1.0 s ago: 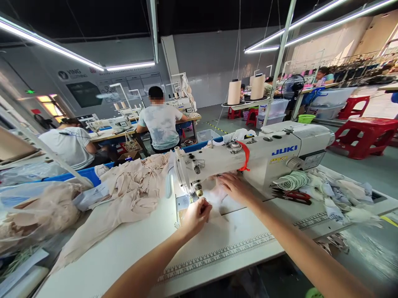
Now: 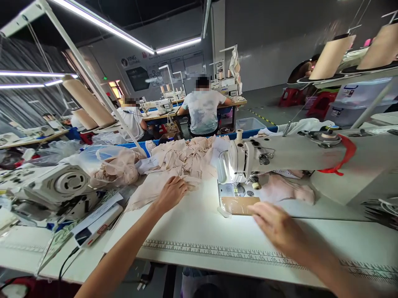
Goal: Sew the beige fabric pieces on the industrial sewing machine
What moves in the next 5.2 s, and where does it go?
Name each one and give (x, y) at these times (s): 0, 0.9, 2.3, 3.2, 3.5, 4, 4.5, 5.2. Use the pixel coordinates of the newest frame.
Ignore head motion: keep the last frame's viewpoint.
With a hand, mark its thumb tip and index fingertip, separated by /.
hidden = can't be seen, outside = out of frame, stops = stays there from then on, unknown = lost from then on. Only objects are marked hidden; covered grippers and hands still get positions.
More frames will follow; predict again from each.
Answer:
sheer beige fabric piece: (169, 187) (161, 187) (195, 210) (191, 213) (194, 210) (196, 208) (195, 205) (196, 204)
left hand: (186, 189)/(186, 193) (175, 174)/(172, 178) (232, 201)/(228, 202) (233, 216)/(243, 209) (232, 207)/(237, 202) (235, 204)/(239, 200) (235, 204)/(239, 201) (233, 200)/(236, 198)
right hand: (256, 214)/(248, 211) (236, 208)/(232, 203) (247, 205)/(246, 213) (243, 211)/(238, 208) (251, 199)/(246, 203) (253, 200)/(246, 201) (251, 186)/(252, 193) (254, 187)/(254, 196)

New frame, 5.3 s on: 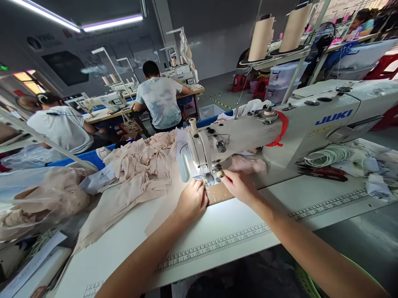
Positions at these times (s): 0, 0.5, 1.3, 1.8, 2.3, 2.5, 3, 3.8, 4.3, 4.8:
sheer beige fabric piece: (169, 209) (166, 211) (164, 212) (170, 214) (159, 255) (148, 261) (121, 248) stops
left hand: (205, 191)/(208, 187) (204, 190)/(207, 188) (199, 188)/(203, 184) (185, 190)/(185, 199) (158, 211)/(158, 222) (157, 213)/(153, 222) (131, 192)/(135, 181) (130, 189)/(135, 176) (129, 182)/(130, 176) (155, 196)/(160, 180)
right hand: (221, 174)/(222, 182) (218, 178)/(221, 187) (220, 177)/(224, 185) (214, 192)/(215, 197) (194, 205)/(189, 202) (203, 201)/(206, 209) (208, 195)/(207, 202) stops

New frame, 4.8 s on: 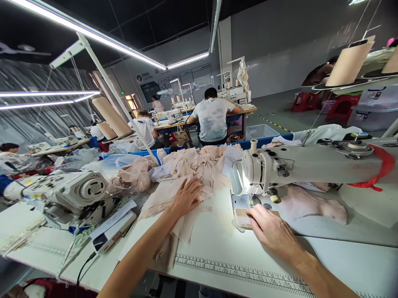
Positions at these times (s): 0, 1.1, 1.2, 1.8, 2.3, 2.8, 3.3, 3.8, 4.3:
sheer beige fabric piece: (188, 225) (188, 225) (188, 225) (188, 225) (188, 225) (229, 229) (230, 229) (229, 230) (227, 226)
sheer beige fabric piece: (171, 197) (165, 197) (164, 197) (163, 214) (184, 225) (185, 220) stops
left hand: (197, 199)/(204, 187) (185, 192)/(189, 193) (184, 191)/(186, 194) (178, 180)/(178, 183) (221, 216)/(218, 223) (245, 213)/(242, 214) (245, 214)/(241, 215) (246, 214)/(242, 216) (245, 219)/(250, 224)
right hand: (255, 217)/(250, 222) (244, 220)/(242, 223) (246, 220)/(247, 226) (254, 222)/(252, 226) (255, 227)/(253, 229) (255, 225)/(253, 224) (264, 223)/(261, 227) (265, 227)/(252, 221) (261, 226)/(254, 225)

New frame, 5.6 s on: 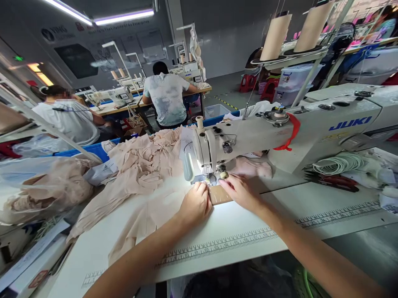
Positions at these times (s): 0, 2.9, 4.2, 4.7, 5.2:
sheer beige fabric piece: (171, 209) (242, 172) (247, 170) stops
sheer beige fabric piece: (141, 223) (248, 169) (251, 167) stops
left hand: (208, 197)/(210, 194) (212, 242)/(211, 235) (192, 192)/(191, 198) (144, 194)/(149, 191) (146, 186)/(149, 191)
right hand: (222, 180)/(221, 184) (254, 168)/(250, 171) (258, 172)/(257, 175) unknown

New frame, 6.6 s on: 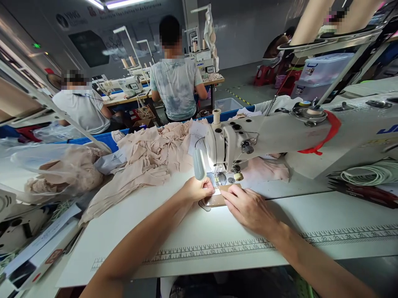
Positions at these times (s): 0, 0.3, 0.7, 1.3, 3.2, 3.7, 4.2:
sheer beige fabric piece: (180, 203) (180, 203) (170, 214) (174, 204) (178, 195) (187, 210) (162, 219)
left hand: (214, 192)/(209, 193) (212, 192)/(209, 193) (217, 205)/(222, 201) (215, 196)/(219, 189) (191, 181)/(191, 188) (190, 196)/(189, 202) (163, 195)/(163, 197)
right hand: (228, 198)/(222, 198) (226, 200)/(218, 195) (224, 199)/(221, 199) (232, 188)/(227, 189) unknown

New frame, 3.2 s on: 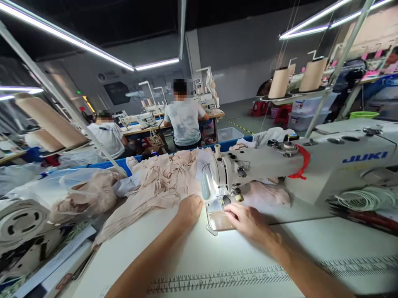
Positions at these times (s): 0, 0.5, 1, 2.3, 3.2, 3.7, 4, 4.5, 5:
sheer beige fabric piece: (187, 217) (195, 232) (170, 242) (166, 242) stops
sheer beige fabric piece: hidden hidden hidden (138, 213) (134, 210) (134, 213) (134, 215) (144, 218) (181, 234)
left hand: (198, 204)/(198, 210) (198, 216)/(197, 223) (172, 217)/(172, 219) (137, 198)/(138, 196) (113, 193)/(112, 198) unknown

